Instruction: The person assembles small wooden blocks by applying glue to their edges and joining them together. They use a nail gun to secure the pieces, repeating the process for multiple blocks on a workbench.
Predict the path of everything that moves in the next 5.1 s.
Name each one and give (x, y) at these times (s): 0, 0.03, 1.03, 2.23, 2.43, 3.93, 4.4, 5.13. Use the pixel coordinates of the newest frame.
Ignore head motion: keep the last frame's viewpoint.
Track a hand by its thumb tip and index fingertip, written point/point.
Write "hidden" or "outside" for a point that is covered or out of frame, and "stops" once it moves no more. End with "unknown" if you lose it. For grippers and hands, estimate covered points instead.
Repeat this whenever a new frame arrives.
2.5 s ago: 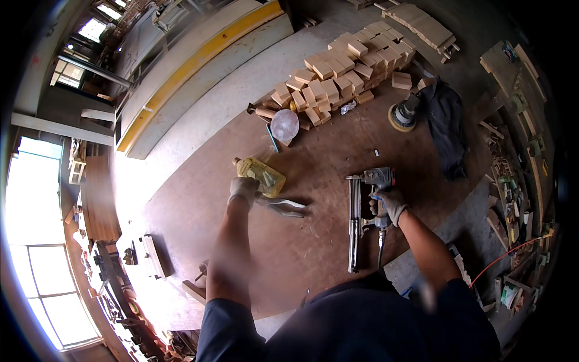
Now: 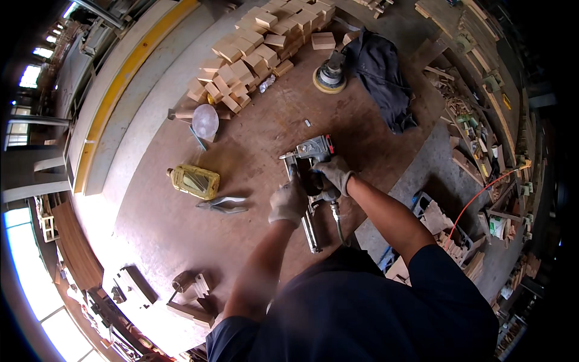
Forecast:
pneumatic nail gun: (312, 167) (312, 167) (319, 197) (282, 307) (264, 299) (241, 305) (243, 302) (235, 330)
left hand: (299, 184)/(292, 168) (299, 184)/(292, 167) (317, 254)/(316, 234) (256, 347)/(254, 338) (229, 343)/(229, 338) (210, 318)/(206, 309) stops
right hand: (313, 166)/(314, 168) (313, 167)/(314, 168) (318, 201)/(319, 204) (285, 317)/(283, 312) (269, 307)/(268, 305) (246, 316)/(250, 309) (248, 312)/(253, 305) (239, 339)/(238, 333)

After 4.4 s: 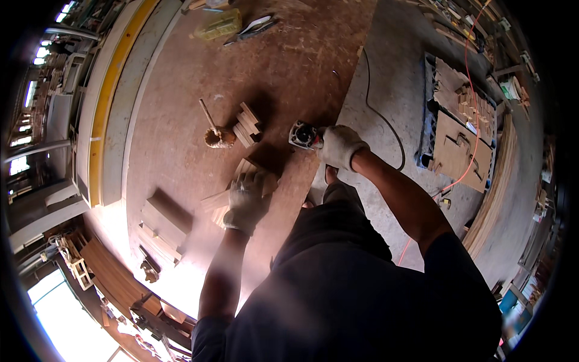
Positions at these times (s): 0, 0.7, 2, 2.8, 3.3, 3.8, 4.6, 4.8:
pneumatic nail gun: (306, 137) (311, 178) (305, 181) (304, 182) (305, 182) (314, 178) (313, 158) (288, 156)
wooden strip with end block: (233, 195) (234, 195) (233, 195) (232, 196) (232, 195) (236, 194) (239, 210) (228, 200)
left hand: (268, 191)/(264, 173) (268, 193)/(264, 176) (270, 191)/(266, 175) (269, 191)/(265, 175) (269, 190)/(266, 174) (254, 194)/(251, 179) (257, 206)/(244, 180) (265, 185)/(263, 172)
right hand: (318, 146)/(320, 140) (323, 195)/(317, 182) (312, 196)/(310, 181) (314, 193)/(310, 181) (315, 194)/(314, 182) (323, 191)/(321, 180) (323, 176)/(324, 166) (301, 179)/(300, 166)

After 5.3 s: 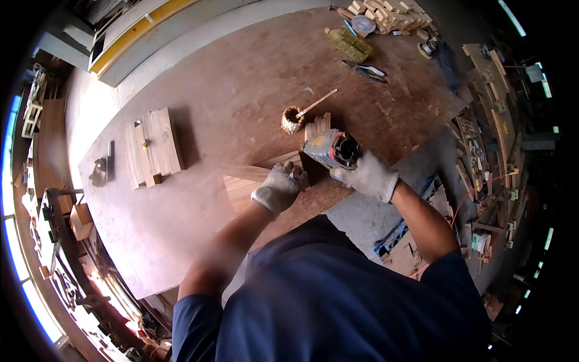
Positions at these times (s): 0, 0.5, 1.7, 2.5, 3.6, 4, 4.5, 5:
pneumatic nail gun: (332, 150) (272, 142) (234, 155) (228, 158) (288, 140) (355, 144) (347, 153) (346, 154)
wooden strip with end block: (253, 174) (261, 172) (264, 174) (272, 173) (259, 171) (250, 174) (248, 173) (231, 185)
left hand: (299, 182)/(300, 178) (320, 176)/(316, 178) (325, 169)/(329, 162) (322, 174)/(327, 158) (308, 179)/(308, 175) (286, 182)/(292, 172) (276, 184)/(288, 169) (241, 192)/(233, 182)
right hand: (335, 172)/(335, 163) (307, 160)/(310, 150) (278, 167)/(290, 165) (276, 167)/(293, 161) (323, 160)/(331, 153) (364, 160)/(374, 155) (349, 174)/(357, 152) (350, 184)/(361, 152)

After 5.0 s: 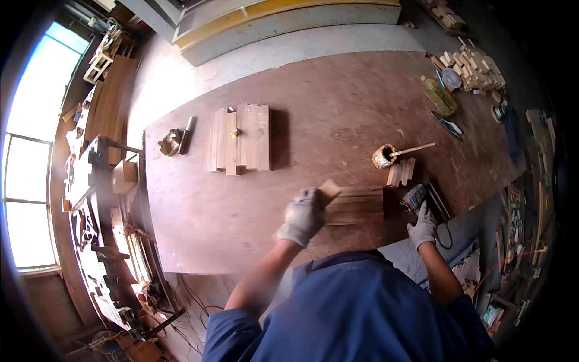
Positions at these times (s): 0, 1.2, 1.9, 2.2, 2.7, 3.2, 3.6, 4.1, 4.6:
wooden strip with end block: (318, 198) (219, 219) stops
bundle of long wooden strips: (351, 205) (351, 206) (367, 196) stops
bunch of small wooden blocks: (407, 170) (407, 170) (407, 170) (404, 170) (404, 170) (400, 191) (394, 197) (380, 188) (378, 182)
left hand: (320, 206)/(315, 195) (311, 225)/(307, 222) (304, 196)/(295, 192) (304, 205)/(297, 194) (328, 214)/(322, 201) (365, 211)/(364, 199) (376, 205)/(378, 193) (363, 181)/(372, 182) (369, 181)/(374, 178)
right hand: (409, 226)/(427, 200) (372, 230)/(377, 223) (384, 199)/(390, 196) (406, 172)/(412, 171) (403, 172)/(403, 174) (402, 198)/(400, 200) (390, 209)/(392, 203) (372, 201)/(378, 192) (396, 193)/(393, 194)

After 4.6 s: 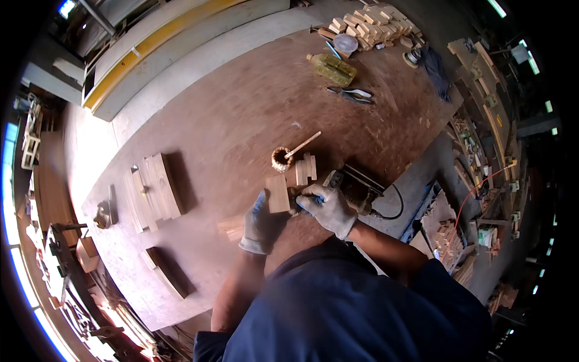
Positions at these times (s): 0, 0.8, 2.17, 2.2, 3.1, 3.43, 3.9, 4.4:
bunch of small wooden blocks: (277, 194) (278, 193) (261, 184) (261, 184) (269, 177) (274, 180) (272, 181) (269, 178)
wooden glue stick: (303, 145) (303, 145) (315, 148) (317, 148) (318, 159) (320, 159) (317, 163) (318, 177)
left hand: (269, 195)/(279, 185) (276, 193)/(280, 187) (251, 183)/(263, 178) (250, 183)/(263, 178) (263, 179)/(271, 173) (278, 185)/(279, 174) (276, 186)/(275, 176) (276, 187)/(274, 175)
right hand: (298, 199)/(299, 198) (282, 213)/(295, 204) (319, 140)/(314, 145) (321, 140)/(316, 144) (345, 145)/(333, 150) (339, 149)/(328, 151) (334, 155)/(325, 155) (335, 166)/(326, 168)

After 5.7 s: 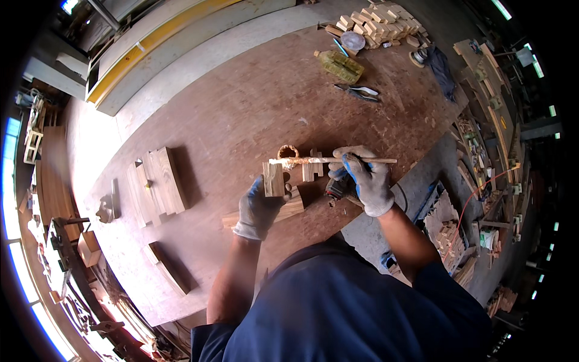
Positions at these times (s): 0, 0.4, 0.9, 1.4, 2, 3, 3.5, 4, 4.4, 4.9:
bunch of small wooden blocks: (273, 178) (270, 176) (272, 178) (269, 178) (270, 180) (268, 175) (267, 175) (262, 177) (254, 196) (238, 211)
wooden glue stick: (332, 160) (330, 195) (331, 190) (334, 186) (337, 168) (318, 191) (323, 186) (333, 152) (304, 143) (307, 137)
left hand: (278, 185)/(278, 175) (273, 181)/(274, 173) (275, 185)/(278, 175) (271, 181)/(275, 173) (275, 182)/(278, 173) (269, 180)/(272, 171) (278, 185)/(273, 170) (256, 178)/(266, 168) (250, 198)/(252, 184) (246, 218)/(238, 198)
right hand: (347, 159)/(338, 155) (339, 196)/(333, 195) (340, 188)/(332, 189) (346, 183)/(337, 183) (348, 170)/(341, 164) (335, 202)/(320, 203) (339, 197)/(325, 195) (338, 157)/(335, 151) (295, 144)/(298, 143) (298, 215)/(301, 200)

